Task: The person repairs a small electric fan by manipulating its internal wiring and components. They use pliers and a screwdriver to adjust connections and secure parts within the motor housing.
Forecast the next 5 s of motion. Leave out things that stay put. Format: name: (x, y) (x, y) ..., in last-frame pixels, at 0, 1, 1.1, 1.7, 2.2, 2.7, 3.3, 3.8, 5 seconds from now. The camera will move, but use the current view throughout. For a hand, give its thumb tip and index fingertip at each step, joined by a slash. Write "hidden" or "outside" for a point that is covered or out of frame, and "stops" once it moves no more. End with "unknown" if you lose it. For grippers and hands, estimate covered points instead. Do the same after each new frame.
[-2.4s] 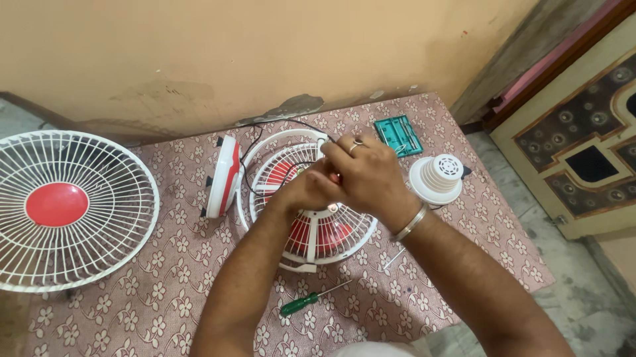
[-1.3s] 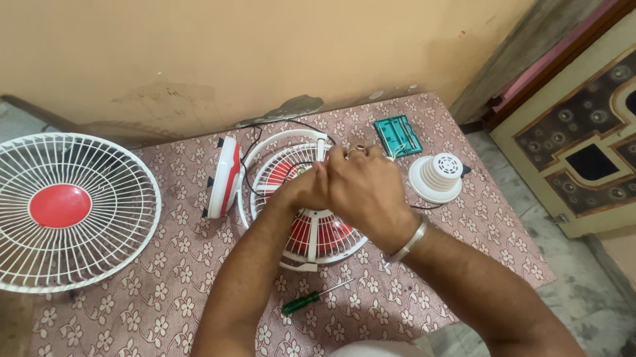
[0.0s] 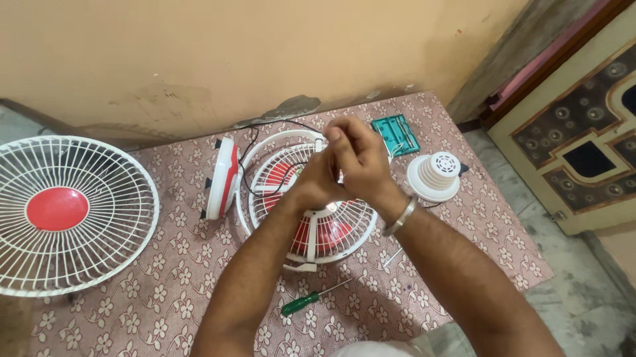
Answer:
left hand: (356, 192)/(355, 159) (361, 186)/(362, 163) (359, 186)/(358, 156) (355, 169)/(355, 158) (350, 192)/(355, 172) (361, 183)/(342, 146) (359, 169)/(356, 155) (346, 192)/(347, 182) (236, 197)/(244, 199)
right hand: (331, 132)/(327, 130) (326, 153)/(326, 148) (323, 146)/(330, 144) (316, 138)/(328, 134) (334, 163)/(310, 153) (313, 136)/(318, 143) (333, 129)/(335, 126) (336, 155)/(311, 145) (311, 159)/(311, 151)

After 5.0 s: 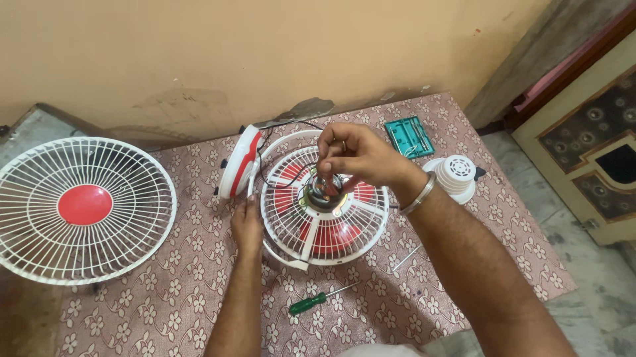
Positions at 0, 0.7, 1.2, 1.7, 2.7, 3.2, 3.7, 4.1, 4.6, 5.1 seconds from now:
left hand: (251, 198)/(259, 200) (255, 224)/(261, 221) (257, 223)/(267, 224) (258, 224)/(266, 225) stops
right hand: (323, 165)/(323, 157) (320, 146)/(330, 144) (330, 127)/(348, 136) (332, 166)/(323, 136) (328, 159)/(343, 148) (331, 140)/(353, 145) (339, 158)/(333, 147) (353, 149)/(339, 150) (343, 140)/(348, 147) (340, 140)/(343, 146)

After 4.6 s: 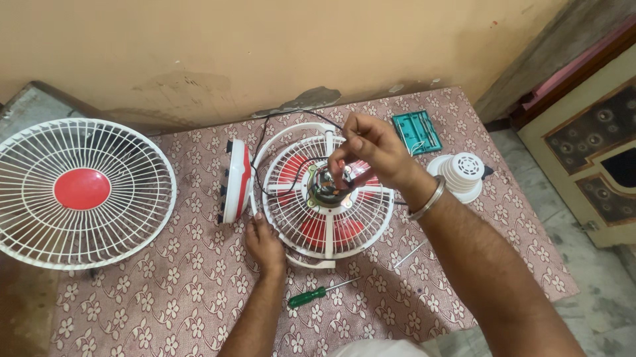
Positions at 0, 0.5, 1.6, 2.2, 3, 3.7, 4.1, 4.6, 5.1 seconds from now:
right hand: (353, 137)/(357, 143) (350, 136)/(352, 142) (347, 162)/(342, 163) (335, 158)/(339, 149) (355, 158)/(354, 150) (349, 142)/(356, 147) (360, 153)/(341, 151) (391, 129)/(356, 139) (377, 134)/(364, 146)

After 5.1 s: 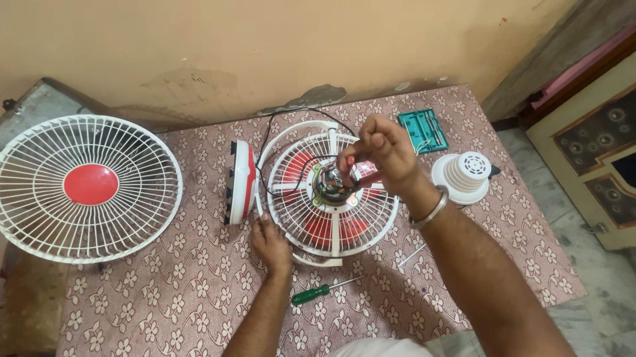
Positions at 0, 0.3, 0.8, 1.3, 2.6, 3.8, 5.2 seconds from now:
red-handled pliers: (358, 179) (354, 179) (358, 181) (363, 178) (375, 178) (386, 174) (361, 184)
right hand: (382, 134)/(369, 145) (376, 142)/(364, 151) (387, 127)/(354, 151) (391, 122)/(373, 149) (435, 138)/(408, 142) (453, 137)/(433, 136) (397, 164)/(373, 164)

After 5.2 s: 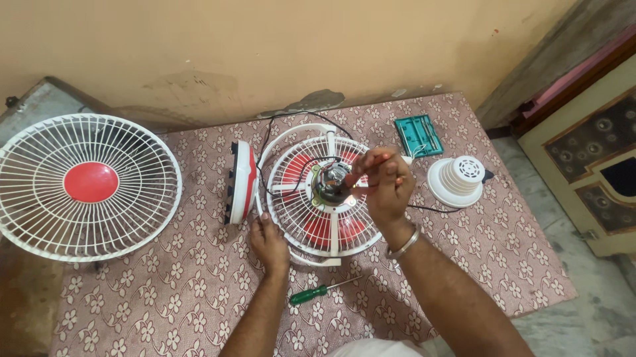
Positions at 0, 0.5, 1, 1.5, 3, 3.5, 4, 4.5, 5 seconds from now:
red-handled pliers: (359, 183) (363, 188) (346, 189) (369, 187) (407, 249) (416, 269) (420, 269) (459, 250) (461, 251)
right hand: (394, 164)/(370, 164) (384, 192)/(365, 183) (352, 193)/(350, 198) (421, 173)/(401, 169) (452, 247)/(451, 246) (436, 279)/(448, 268) (434, 294)/(436, 264) (464, 275)/(474, 250) (426, 305)/(432, 298)

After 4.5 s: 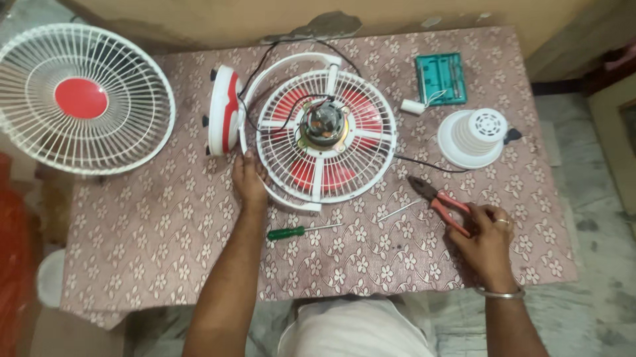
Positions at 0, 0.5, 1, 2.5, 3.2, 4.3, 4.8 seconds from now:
red-handled pliers: (441, 203) (426, 202) (426, 202) (426, 202) (426, 202) (422, 199) (432, 185)
green-handled screwdriver: (300, 231) (300, 231) (300, 231) (300, 231) (293, 231) (243, 210) (246, 208)
left hand: (250, 153)/(256, 154) (250, 154)/(256, 157) (254, 160)/(264, 160) (251, 169)/(261, 165) (279, 240)/(279, 229) (245, 208)/(236, 196) (244, 204)/(231, 193)
right hand: (452, 231)/(468, 207) (398, 254)/(406, 248) (335, 256)/(346, 248) (317, 253)/(324, 242) (315, 250)/(323, 244) (434, 209)/(453, 197) (447, 194)/(448, 197)

